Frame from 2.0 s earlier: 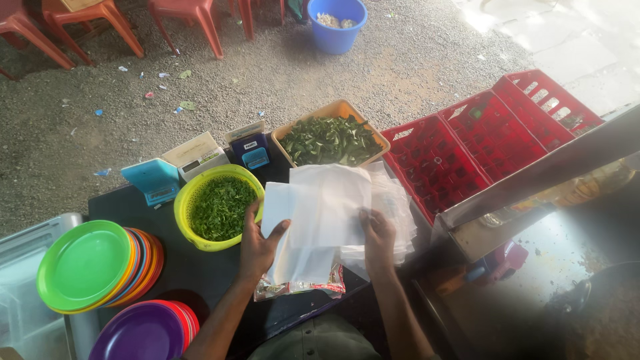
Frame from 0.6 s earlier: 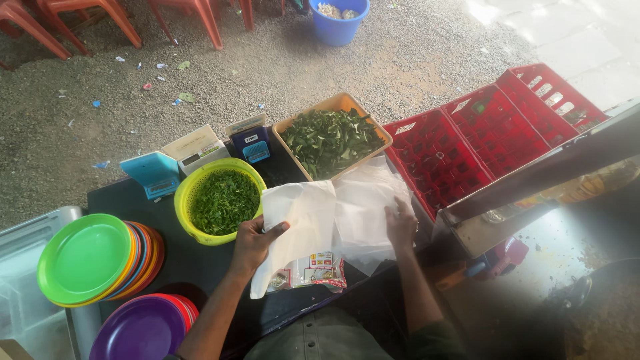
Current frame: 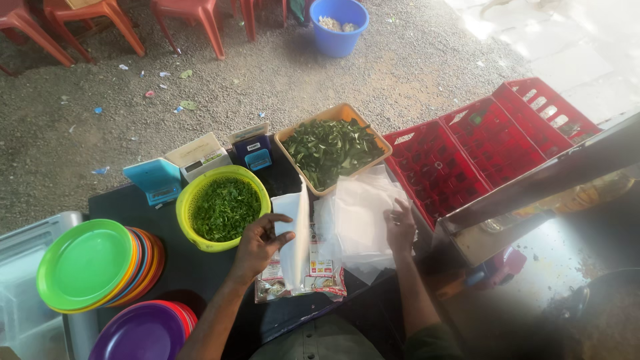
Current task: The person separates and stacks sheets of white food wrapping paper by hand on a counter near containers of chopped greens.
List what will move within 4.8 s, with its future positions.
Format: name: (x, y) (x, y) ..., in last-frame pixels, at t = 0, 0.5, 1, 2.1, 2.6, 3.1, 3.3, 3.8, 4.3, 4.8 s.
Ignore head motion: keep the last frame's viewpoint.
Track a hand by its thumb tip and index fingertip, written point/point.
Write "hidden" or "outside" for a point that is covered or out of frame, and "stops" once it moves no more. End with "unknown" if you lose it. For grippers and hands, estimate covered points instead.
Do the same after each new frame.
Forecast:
bundle of white wrapping paper: (293, 235) (306, 240) (319, 232) (300, 234) (307, 232) (287, 245) (285, 249) (275, 252) (299, 252) (301, 239)
white wrapping paper sheet: hidden hidden hidden hidden hidden hidden hidden (340, 216) (372, 219) (372, 219)
left hand: (294, 238)/(291, 222) (291, 237)/(278, 203) (299, 229)/(300, 221) (299, 233)/(299, 225) (280, 223)/(263, 198) (281, 231)/(269, 203) (281, 235)/(273, 209) (273, 232)/(276, 230) (286, 229)/(292, 221) (288, 237)/(290, 230)
right hand: (383, 212)/(396, 198) (327, 237)/(322, 221) (354, 230)/(349, 220) (349, 224)/(337, 216) (348, 217)/(348, 209) (318, 235)/(315, 218) (315, 235)/(311, 221) (368, 216)/(366, 227) (320, 237)/(315, 223) (336, 219)/(339, 221)

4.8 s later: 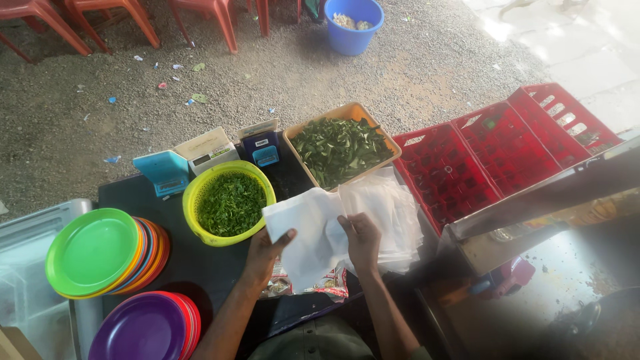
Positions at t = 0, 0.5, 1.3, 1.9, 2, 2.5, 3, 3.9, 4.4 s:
bundle of white wrapping paper: (305, 238) (299, 248) (306, 241) (304, 246) (304, 247) (305, 257) (291, 275) (305, 263) (302, 268)
white wrapping paper sheet: hidden hidden hidden hidden hidden hidden (327, 246) (370, 223) (380, 221)
left hand: (292, 235)/(294, 228) (293, 236)/(287, 228) (291, 225)/(285, 227) (295, 229)/(278, 196) (295, 230)/(276, 194) (301, 231)/(294, 228) (308, 243)/(304, 232) (299, 246)/(294, 237) (306, 249)/(280, 249)
right hand: (341, 219)/(344, 221) (329, 227)/(330, 228) (333, 224)/(335, 219) (350, 218)/(342, 221) (350, 220)/(341, 222) (346, 228)/(347, 223) (351, 215)/(348, 217) (381, 201)/(393, 189) (350, 208)/(353, 202)

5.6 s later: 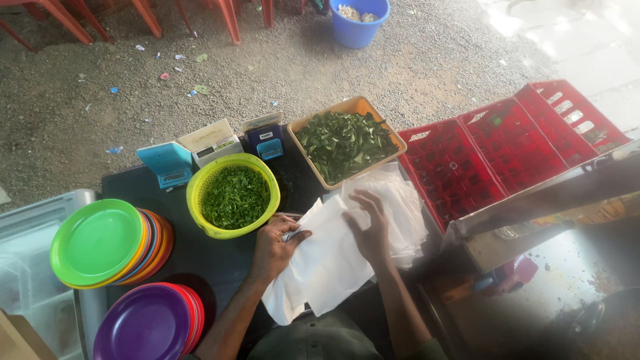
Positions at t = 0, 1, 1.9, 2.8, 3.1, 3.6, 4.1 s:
bundle of white wrapping paper: (315, 260) (304, 260) (294, 266) (303, 259) (302, 258) (302, 256) (295, 267)
white wrapping paper sheet: hidden hidden (325, 244) (381, 217) (381, 217) hidden hidden
left hand: (311, 237)/(305, 229) (302, 238)/(297, 216) (303, 237)/(300, 219) (302, 240)/(300, 225) (306, 240)/(292, 243) (297, 240)/(291, 237) (297, 247)/(297, 236)
right hand: (345, 215)/(351, 198) (356, 210)/(354, 197) (343, 206)/(343, 210) (339, 226)/(338, 215) (339, 219)/(341, 204) (397, 198)/(405, 188) (379, 207)/(379, 205)

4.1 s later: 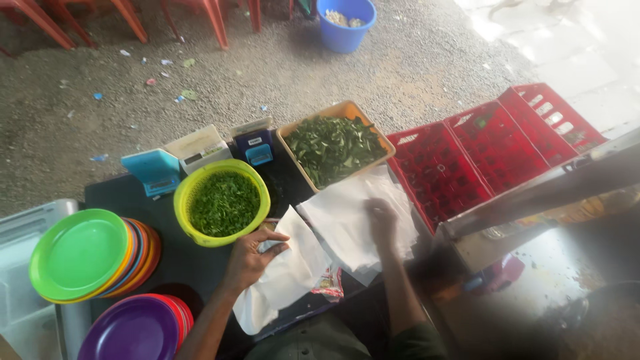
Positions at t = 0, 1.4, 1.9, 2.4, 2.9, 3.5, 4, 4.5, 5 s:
bundle of white wrapping paper: (286, 270) (292, 257) (289, 263) (298, 234) (300, 238) (280, 243) (292, 249) (296, 233) (283, 242)
white wrapping paper sheet: hidden hidden hidden hidden hidden hidden (324, 224) (365, 218) hidden
left hand: (287, 250)/(287, 239) (285, 228)/(285, 222) (282, 219)/(283, 214) (284, 231)/(274, 214) (289, 229)/(285, 220) (281, 231)/(289, 215) (305, 240)/(299, 233) (287, 236)/(284, 231) (283, 231)/(282, 213)
right hand: (368, 207)/(368, 205) (341, 223)/(335, 208) (380, 203)/(394, 189) (320, 230)/(323, 222) (352, 216)/(355, 210) (370, 212)/(369, 203) (348, 226)/(350, 215) (379, 208)/(396, 195) (369, 215)/(390, 195)

